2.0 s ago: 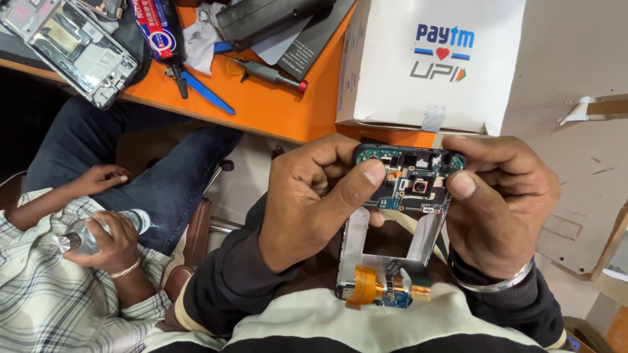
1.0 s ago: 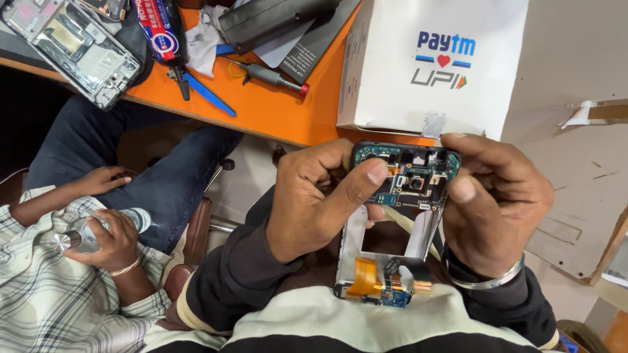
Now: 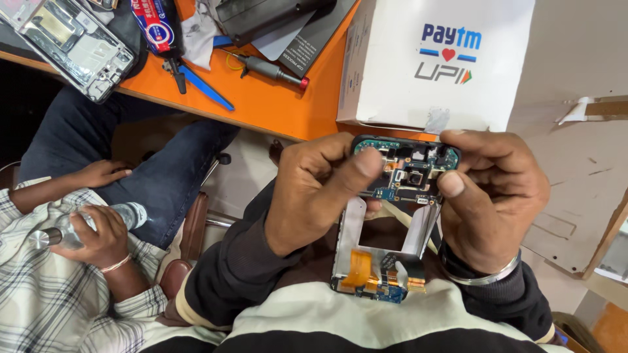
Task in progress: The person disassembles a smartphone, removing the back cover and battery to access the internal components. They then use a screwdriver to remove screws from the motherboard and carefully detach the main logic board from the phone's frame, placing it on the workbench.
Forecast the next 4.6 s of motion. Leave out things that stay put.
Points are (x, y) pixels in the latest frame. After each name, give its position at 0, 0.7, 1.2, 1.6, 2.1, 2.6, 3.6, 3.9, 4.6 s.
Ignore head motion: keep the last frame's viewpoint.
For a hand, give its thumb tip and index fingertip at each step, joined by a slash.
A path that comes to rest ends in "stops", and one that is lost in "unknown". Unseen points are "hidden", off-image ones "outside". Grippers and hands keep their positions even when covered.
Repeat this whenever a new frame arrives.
phone frame with orange flex cables: (389, 227) (377, 224) (374, 230) (369, 230) (365, 234) (365, 234) (366, 230) (368, 233) (362, 238)
green phone motherboard: (403, 172) (388, 172) (396, 177) (387, 163) (384, 167) (376, 172) (378, 175) (377, 177) (366, 180)
left hand: (371, 158)/(385, 174) (341, 151)/(388, 139) (373, 233)/(381, 143) (361, 195)/(373, 134) (363, 205)/(369, 144) (354, 209)/(365, 141) (360, 209)/(372, 141) (364, 210)/(377, 138) (348, 227)/(346, 92)
right hand: (449, 171)/(459, 145) (398, 201)/(437, 128) (415, 195)/(443, 133) (392, 185)/(446, 114) (399, 175)/(425, 108) (385, 181)/(428, 107) (395, 182)/(410, 134) (410, 211)/(416, 134) (379, 211)/(399, 139)

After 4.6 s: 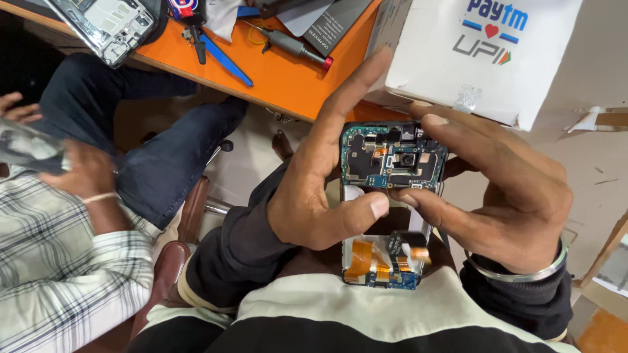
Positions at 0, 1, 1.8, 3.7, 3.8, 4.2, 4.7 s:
phone frame with orange flex cables: (386, 216) (280, 205) (106, 190) hidden hidden (166, 196) (177, 189)
green phone motherboard: (392, 157) (255, 138) (47, 138) hidden hidden (149, 137) (164, 133)
grey screwdriver with red cap: (293, 46) (293, 46) (279, 38) hidden hidden (256, 180) (258, 178)
left hand: (372, 203)/(380, 64) (261, 176)/(248, 104) (77, 166)/(25, 105) unknown
right hand: (401, 192)/(430, 117) (444, 186)/(468, 138) (269, 69)/(271, 42) unknown

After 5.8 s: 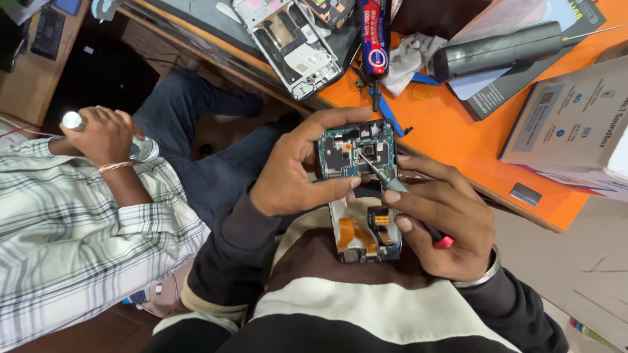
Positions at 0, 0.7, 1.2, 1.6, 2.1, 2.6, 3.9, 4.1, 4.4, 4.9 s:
phone frame with orange flex cables: (362, 196) (360, 194) (362, 190) (361, 188) (366, 188) (365, 189) (362, 183) (362, 182) (364, 182) (380, 193)
green phone motherboard: (357, 150) (349, 151) (350, 148) (347, 147) (354, 147) (354, 148) (357, 136) (359, 136) (362, 136) (383, 149)
grey screwdriver with red cap: (405, 199) (395, 196) (397, 190) (394, 182) (397, 190) (398, 194) (398, 180) (400, 180) (443, 179) (424, 120)
left hand: (354, 184)/(360, 118) (359, 176)/(338, 129) (359, 175)/(337, 127) (361, 172)/(334, 123) (365, 173)/(345, 127) (365, 173)/(345, 127) (354, 148)/(344, 108) (357, 144)/(346, 103) (361, 146)/(350, 105) (384, 161)/(380, 120)
right hand: (401, 215)/(393, 195) (392, 209)/(383, 188) (402, 218)/(384, 191) (390, 204)/(382, 184) (398, 210)/(385, 185) (394, 209)/(385, 187) (393, 193)/(390, 174) (395, 193)/(392, 174) (429, 189)/(437, 166) (415, 131)/(419, 104)

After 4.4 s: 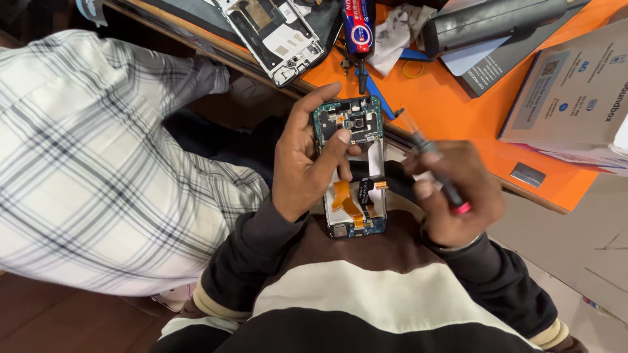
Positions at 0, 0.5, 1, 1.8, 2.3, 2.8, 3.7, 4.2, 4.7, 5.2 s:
phone frame with orange flex cables: (352, 170) (370, 181) (410, 183) (430, 207) (425, 204) (426, 200) (335, 164) (427, 209) (521, 292) (429, 282)
green phone motherboard: (348, 122) (371, 134) (417, 138) (436, 160) (431, 157) (431, 155) (312, 105) (437, 156) (550, 254) (458, 235)
grey screwdriver with red cap: (434, 164) (415, 100) (467, 119) (494, 140) (482, 139) (482, 140) (482, 155) (602, 231) (598, 290) (512, 283)
left hand: (346, 132)/(334, 88) (371, 147)/(367, 103) (418, 146)/(414, 103) (418, 154)/(430, 156) (417, 153)/(423, 154) (409, 152)/(426, 158) (286, 104)/(315, 112) (420, 146)/(431, 165) (569, 246)/(560, 264) (454, 247)/(450, 251)
right hand: (419, 175)/(426, 150) (405, 113)/(409, 83) (455, 127)/(465, 103) (463, 162)/(485, 124) (457, 163)/(477, 124) (453, 163)/(476, 127) (487, 196)/(476, 169) (574, 226)/(549, 234) (561, 280)/(564, 275) (478, 267)/(481, 269)

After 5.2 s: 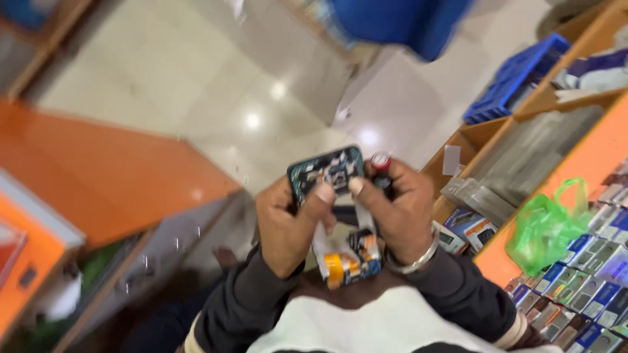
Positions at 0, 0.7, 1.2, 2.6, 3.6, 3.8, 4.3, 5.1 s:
phone frame with orange flex cables: (339, 220) outside (354, 260) (357, 117) (409, 95) (418, 103) (430, 102) (434, 102)
green phone motherboard: (327, 176) outside (347, 215) (315, 96) (371, 61) (385, 66) (409, 59) (413, 60)
grey screwdriver with red cap: (381, 171) outside (395, 205) (353, 43) (369, 50) (419, 13) (475, 17) (485, 36)
left hand: (325, 189)/(333, 189) outside (357, 229)/(355, 218) (329, 95)/(328, 105) (391, 55)/(381, 59) (406, 60)/(397, 65) (430, 57)/(421, 59) (434, 60)/(424, 68)
right hand: (356, 182)/(361, 179) outside (389, 212)/(374, 207) (347, 52)/(352, 39) (358, 63)/(358, 63) (406, 45)/(401, 38) (430, 45)/(437, 35) (442, 60)/(448, 52)

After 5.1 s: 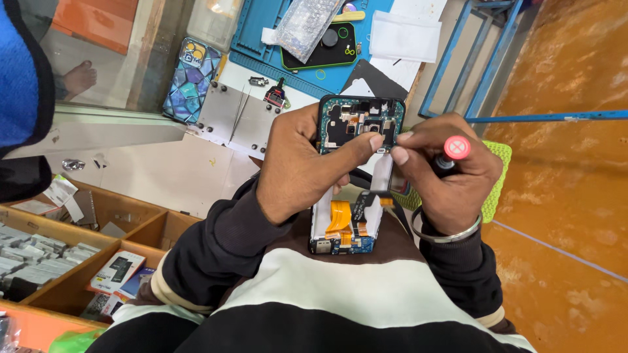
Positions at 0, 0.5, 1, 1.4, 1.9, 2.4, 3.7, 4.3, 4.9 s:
phone frame with orange flex cables: (352, 179) (342, 174) (317, 171) (324, 165) (332, 159) (344, 168) (342, 178) (343, 175) (341, 180)
green phone motherboard: (360, 126) (347, 121) (323, 119) (329, 113) (336, 107) (343, 109) (334, 114) (341, 116) (343, 121)
grey screwdriver with red cap: (449, 157) (431, 144) (409, 142) (417, 121) (424, 219) (494, 151) (467, 137) (441, 137) (436, 131)
left hand: (376, 139)/(369, 142) (360, 134)/(359, 136) (333, 129)/(336, 133) (340, 123)/(341, 128) (348, 118)/(344, 122) (359, 120)/(357, 122) (350, 124)/(353, 122) (359, 127)/(356, 123) (359, 132)/(357, 133)
right hand: (399, 150)/(408, 146) (390, 147)/(396, 143) (368, 144)/(374, 138) (401, 131)/(404, 107) (432, 217)/(446, 183) (440, 155)/(575, 169) (414, 126)/(549, 165) (400, 136)/(516, 153) (424, 134)/(466, 106)

